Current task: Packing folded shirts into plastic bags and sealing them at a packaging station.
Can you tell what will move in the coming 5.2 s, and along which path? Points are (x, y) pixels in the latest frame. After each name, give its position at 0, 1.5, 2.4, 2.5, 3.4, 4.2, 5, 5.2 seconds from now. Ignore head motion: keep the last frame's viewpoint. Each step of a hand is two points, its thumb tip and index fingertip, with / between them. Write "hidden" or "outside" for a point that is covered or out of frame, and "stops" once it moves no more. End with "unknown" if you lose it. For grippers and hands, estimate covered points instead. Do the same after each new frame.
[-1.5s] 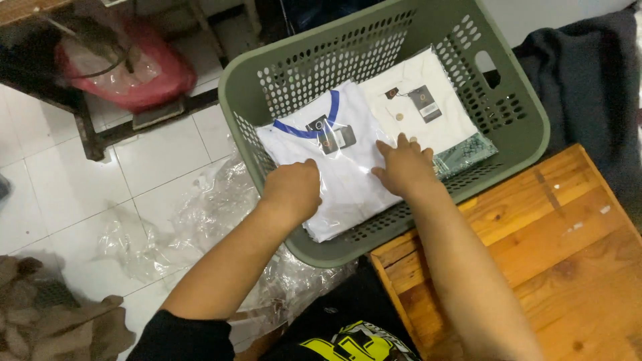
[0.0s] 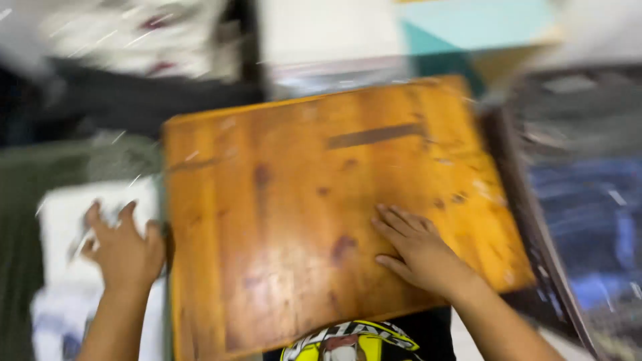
navy folded shirt with blue trim: hidden outside (605, 197) (523, 192) (377, 164) (379, 168) (388, 160) (391, 163)
clear plastic bag with XL sticker: hidden outside (605, 197) (523, 192) (377, 164) (379, 168) (385, 160) (389, 163)
left hand: (151, 224)/(135, 206) (486, 267)/(498, 248) (472, 242)/(467, 184) (449, 227)/(446, 191) (318, 153)/(307, 139) (291, 134)/(313, 135) (288, 142)/(302, 146) (293, 150)/(296, 162)
right hand: (378, 259)/(373, 220) (616, 296)/(606, 293) (484, 178)/(492, 146) (427, 174)/(426, 146) (455, 132)/(452, 127) (447, 142)/(452, 129) (452, 138)/(459, 125) (453, 140)/(456, 126)

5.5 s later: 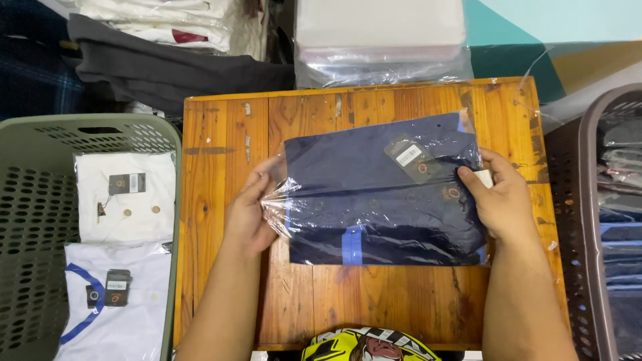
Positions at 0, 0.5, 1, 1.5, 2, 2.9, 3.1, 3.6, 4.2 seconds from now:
navy folded shirt with blue trim: (383, 193) (395, 185) (398, 176) (401, 173) (397, 173) (375, 197) (377, 195) (372, 194) (358, 194)
clear plastic bag with XL sticker: (380, 193) (388, 185) (392, 176) (395, 174) (393, 173) (376, 197) (377, 195) (381, 193) (410, 190)
left hand: (269, 175)/(280, 160) (294, 204)/(297, 209) (304, 203)/(290, 193) (281, 190)/(291, 177) (290, 197)/(295, 173) (297, 199)/(294, 189) (296, 201)/(294, 186) (285, 195)/(283, 181) (273, 195)/(272, 181)
right hand: (462, 170)/(469, 151) (482, 160)/(490, 144) (491, 157)/(503, 143) (494, 155)/(506, 141) (483, 157)/(493, 139) (459, 172)/(464, 156) (466, 167)/(472, 151) (472, 165)/(474, 147) (515, 161)/(524, 140)

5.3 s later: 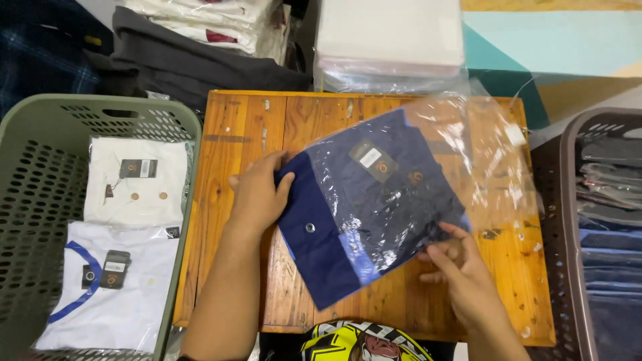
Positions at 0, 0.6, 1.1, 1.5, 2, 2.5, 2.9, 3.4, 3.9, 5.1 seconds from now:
navy folded shirt with blue trim: (369, 206) (378, 232) stops
clear plastic bag with XL sticker: (421, 180) (386, 164) (387, 158) (391, 148) (416, 44) (410, 154) (384, 231) (376, 233) (408, 184) (418, 181)
left hand: (290, 174)/(287, 154) (318, 236)/(290, 240) (386, 289)/(393, 274) (381, 298)/(390, 291) (381, 301)/(395, 286) (311, 184)/(293, 150) (320, 209)/(313, 149) (342, 225)/(335, 218) (320, 193)/(320, 201) (308, 183)/(316, 181)
right hand: (435, 247)/(442, 227) (454, 181)/(463, 171) (444, 134)/(446, 142) (463, 97)/(462, 100) (537, 21)/(539, 20) (450, 216)/(450, 199) (401, 281)/(391, 293) (431, 253)/(428, 257) (482, 212)/(478, 204) (467, 215)/(477, 204)

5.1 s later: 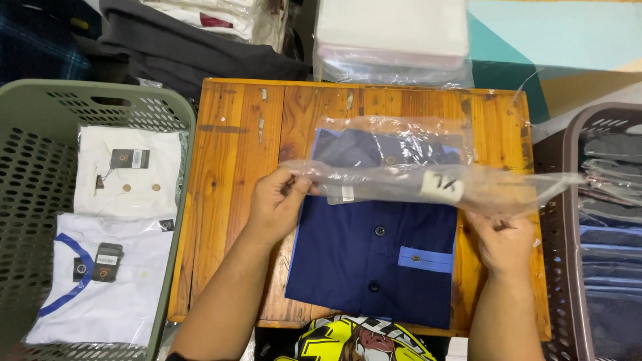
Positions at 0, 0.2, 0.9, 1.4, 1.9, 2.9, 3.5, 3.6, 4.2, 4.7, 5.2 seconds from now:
clear plastic bag with XL sticker: (421, 175) (411, 179) (395, 180) (391, 190) (385, 192) stops
left hand: (309, 177)/(317, 175) (315, 183)/(327, 182) (316, 178)/(321, 212) (322, 202)/(312, 160) (316, 198)/(304, 141) (389, 204)/(369, 154) stops
right hand: (469, 211)/(480, 199) (481, 213)/(481, 203) (474, 201)/(466, 222) (466, 213)/(471, 191) (458, 204)/(465, 188) (379, 206)/(399, 164) (378, 203)/(394, 168) (378, 202)/(395, 168) (378, 202)/(395, 168) (378, 202)/(395, 168) (394, 171)/(409, 158)

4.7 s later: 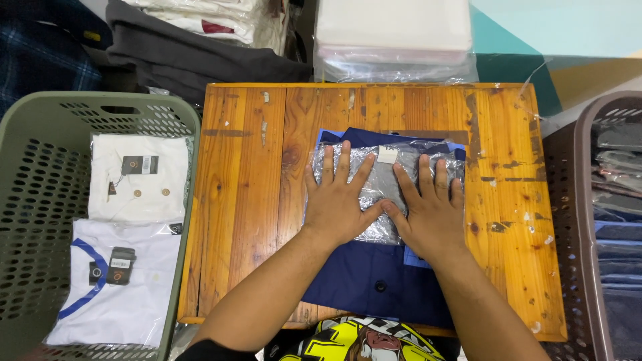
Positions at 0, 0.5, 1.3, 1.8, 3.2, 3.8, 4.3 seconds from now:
clear plastic bag with XL sticker: (385, 193) (384, 192) (385, 193) (385, 193) (391, 196) (388, 223) (389, 227)
left hand: (391, 200)/(370, 156) (390, 202)/(370, 154) (389, 204)/(370, 156) (390, 204)/(371, 155) (378, 167)/(378, 160) (381, 180)/(390, 173) (391, 182)/(401, 179)
right hand: (380, 200)/(397, 166) (396, 169)/(411, 155) (384, 166)/(385, 156) (390, 174)/(389, 172) (444, 150)/(446, 147) (407, 187)/(411, 178) (413, 178)/(413, 164)

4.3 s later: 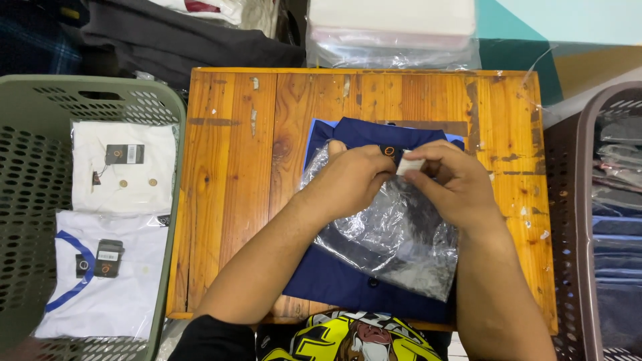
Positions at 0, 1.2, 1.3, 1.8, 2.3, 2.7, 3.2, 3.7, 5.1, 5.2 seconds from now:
clear plastic bag with XL sticker: (383, 223) (382, 222) (382, 222) (381, 218) (379, 216) (381, 218) (377, 157) (387, 121) outside outside
left hand: (386, 177)/(396, 173) (387, 183)/(394, 144) (386, 181)/(392, 143) (378, 178)/(388, 142) (383, 175)/(392, 168) (382, 178)/(381, 177) (332, 118)/(332, 119) (313, 116)/(319, 117) outside outside
right hand: (409, 173)/(410, 158) (395, 177)/(407, 149) (400, 178)/(417, 149) (397, 169)/(395, 164) (395, 181)/(396, 177) (393, 181)/(395, 179) (443, 139)/(498, 116) (421, 156)/(427, 130) outside outside

